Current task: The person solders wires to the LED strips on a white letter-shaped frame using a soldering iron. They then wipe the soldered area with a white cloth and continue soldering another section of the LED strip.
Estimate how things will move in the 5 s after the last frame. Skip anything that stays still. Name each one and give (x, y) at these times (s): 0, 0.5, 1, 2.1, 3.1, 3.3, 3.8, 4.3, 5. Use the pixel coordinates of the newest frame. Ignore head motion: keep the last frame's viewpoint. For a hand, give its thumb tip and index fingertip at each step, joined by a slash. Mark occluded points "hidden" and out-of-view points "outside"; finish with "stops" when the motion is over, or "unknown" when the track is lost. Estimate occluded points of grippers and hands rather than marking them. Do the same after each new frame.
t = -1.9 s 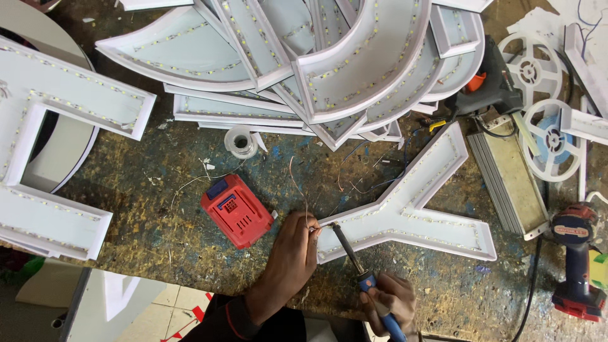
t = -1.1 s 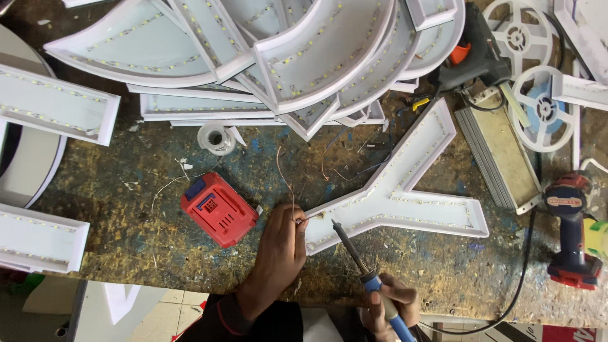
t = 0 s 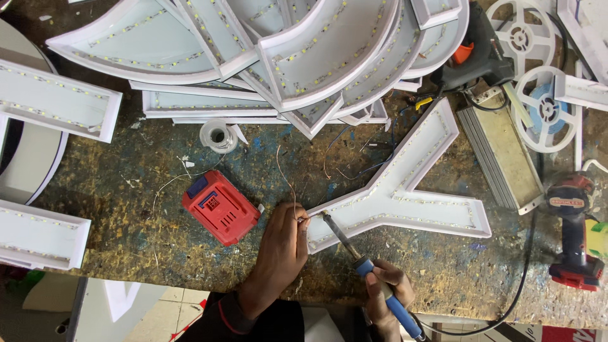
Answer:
blue-handled soldering iron: (365, 268) (366, 268) (366, 266) (385, 257) (380, 250) (379, 249) (380, 245) (387, 251) (381, 247)
right hand: (371, 277)/(375, 278) (372, 276)/(373, 276) (375, 274)/(377, 274) (399, 259)/(396, 265) (394, 248)/(395, 258) (396, 247)/(396, 258) (397, 242)/(398, 253) (403, 250)/(402, 261) (397, 246)/(399, 256)

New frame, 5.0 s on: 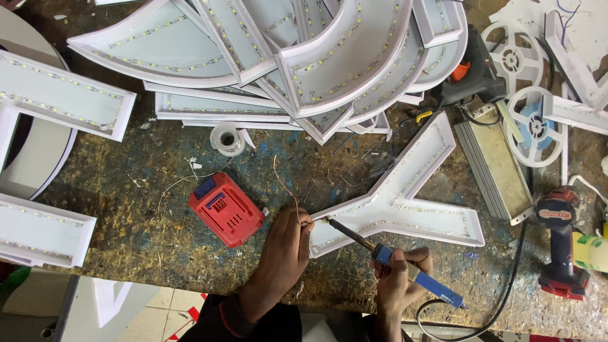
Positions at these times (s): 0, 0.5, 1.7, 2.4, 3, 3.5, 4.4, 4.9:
blue-handled soldering iron: (383, 254) (384, 257) (384, 253) (377, 259) (375, 266) (371, 268) (436, 278) (420, 266)
thin copper-colored wire: (292, 195) (292, 195) (292, 195) (293, 194) (293, 193) (294, 193) (273, 240) (123, 213)
left hand: (311, 229)/(311, 225) (310, 229)/(311, 225) (312, 229)/(312, 223) (310, 227)/(310, 226) (312, 228)/(312, 225) (312, 228)/(311, 224) (299, 243)/(299, 236) (209, 205)/(205, 203)
right hand: (398, 253)/(400, 262) (400, 256)/(399, 265) (399, 252)/(398, 262) (391, 259)/(390, 270) (388, 265)/(388, 276) (383, 270)/(383, 276) (453, 284)/(449, 285) (439, 270)/(433, 271)

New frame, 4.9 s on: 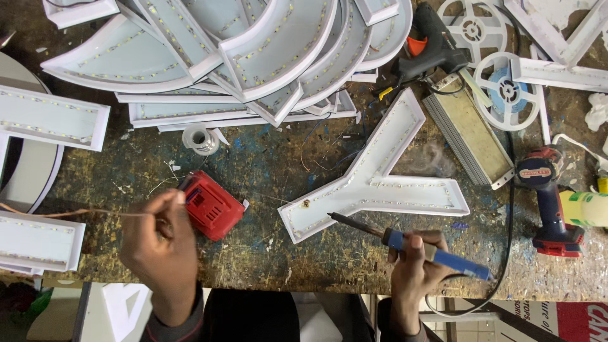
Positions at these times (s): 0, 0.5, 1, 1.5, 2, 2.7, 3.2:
blue-handled soldering iron: (396, 240) (357, 214) (358, 212) (366, 217) (356, 215) (363, 217) (473, 229)
thin copper-colored wire: (100, 212) (217, 217) (218, 217) (218, 218) (218, 217) (217, 218) (250, 200)
left hand: (182, 200)/(178, 199) (244, 218)/(239, 210) (243, 219)/(240, 211) (243, 218)/(239, 212) (243, 218)/(239, 210) (242, 218)/(239, 211) (276, 209)/(271, 200)
right hand: (413, 241)/(410, 244) (374, 205)/(371, 215) (374, 200)/(372, 211) (385, 209)/(380, 218) (372, 206)/(373, 218) (380, 215)/(386, 225) (501, 223)/(494, 228)

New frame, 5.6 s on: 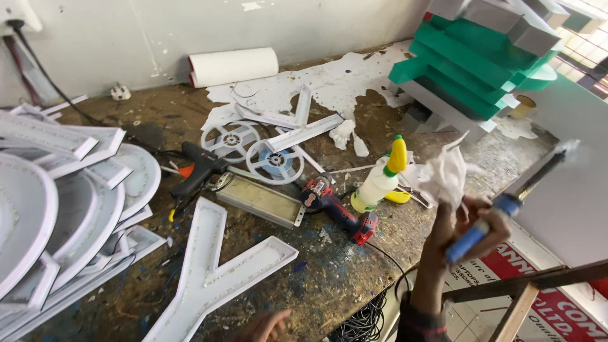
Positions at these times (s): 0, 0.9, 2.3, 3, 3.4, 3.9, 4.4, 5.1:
blue-handled soldering iron: (506, 205) (249, 317) outside outside outside outside outside outside
crumpled white cloth: (445, 177) (151, 306) outside outside outside outside outside outside
left hand: (296, 337)/(294, 299) (160, 318)/(162, 294) outside/(61, 335) outside outside outside outside outside
right hand: (448, 199)/(481, 214) (269, 323)/(263, 330) outside outside outside outside outside outside

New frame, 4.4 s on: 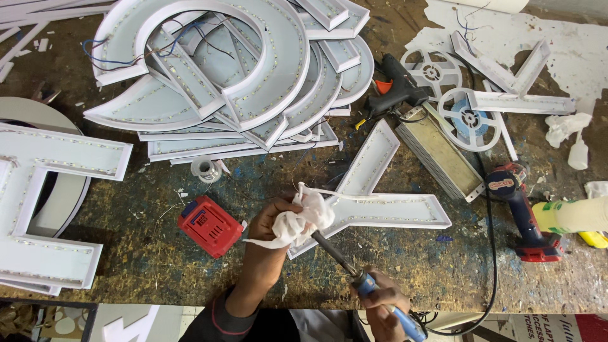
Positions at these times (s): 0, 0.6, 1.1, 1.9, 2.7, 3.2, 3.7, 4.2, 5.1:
blue-handled soldering iron: (366, 284) (404, 289) (443, 256) (482, 264) (424, 230) (408, 242) (379, 252) (412, 244) (380, 235)
white Y-shaped LED letter frame: (351, 204) (351, 204) (351, 204) (335, 220) (308, 227) (294, 227) (266, 203) (262, 211) (262, 211)
crumpled white cloth: (300, 219) (45, 203) (78, 198) stops
red tool battery pack: (210, 227) (210, 227) (210, 227) (210, 227) (199, 216) (135, 225) (112, 220) stops
silver solder wire from small spool: (174, 206) (174, 206) (174, 206) (174, 206) (174, 206) (174, 206) (174, 206) (174, 206) (179, 172)
left hand: (311, 228)/(301, 214) (55, 200)/(47, 195) (97, 227)/(83, 207) (289, 271)/(276, 223) (258, 276)/(234, 208) (170, 246)/(163, 238) (309, 271)/(312, 257) (296, 262)/(292, 254) (168, 178)/(168, 176)
right hand: (386, 312)/(368, 308) (425, 307)/(411, 312) (453, 267)/(448, 273) (500, 272)/(487, 272) (426, 248)/(432, 240) (408, 262)/(413, 256) (380, 268)/(389, 260) (427, 260)/(408, 249) (388, 260)/(387, 242)

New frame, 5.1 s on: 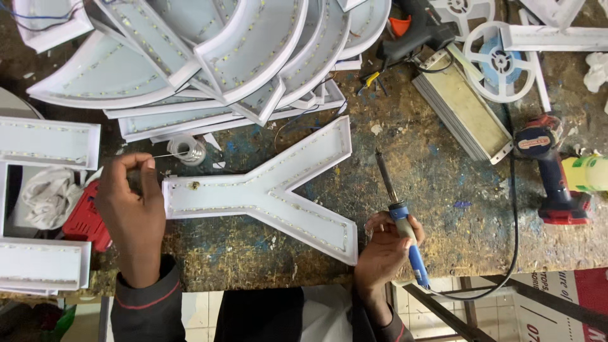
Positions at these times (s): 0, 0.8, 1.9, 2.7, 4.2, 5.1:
blue-handled soldering iron: (399, 212) (406, 220) (391, 232) (456, 114) (380, 124) (375, 126)
silver solder wire from small spool: (161, 157) (276, 228) (305, 225) (237, 168) (320, 137) (313, 138)
left hand: (150, 165)/(150, 161) (314, 293)/(313, 287) (338, 259)/(346, 245) (303, 149)/(301, 153) (312, 146)/(309, 150) (309, 147)/(306, 151)
right hand: (409, 241)/(407, 219) (405, 244)/(412, 232) (356, 249)/(380, 255) (479, 100)/(478, 112) (394, 98)/(389, 114) (388, 102)/(384, 120)

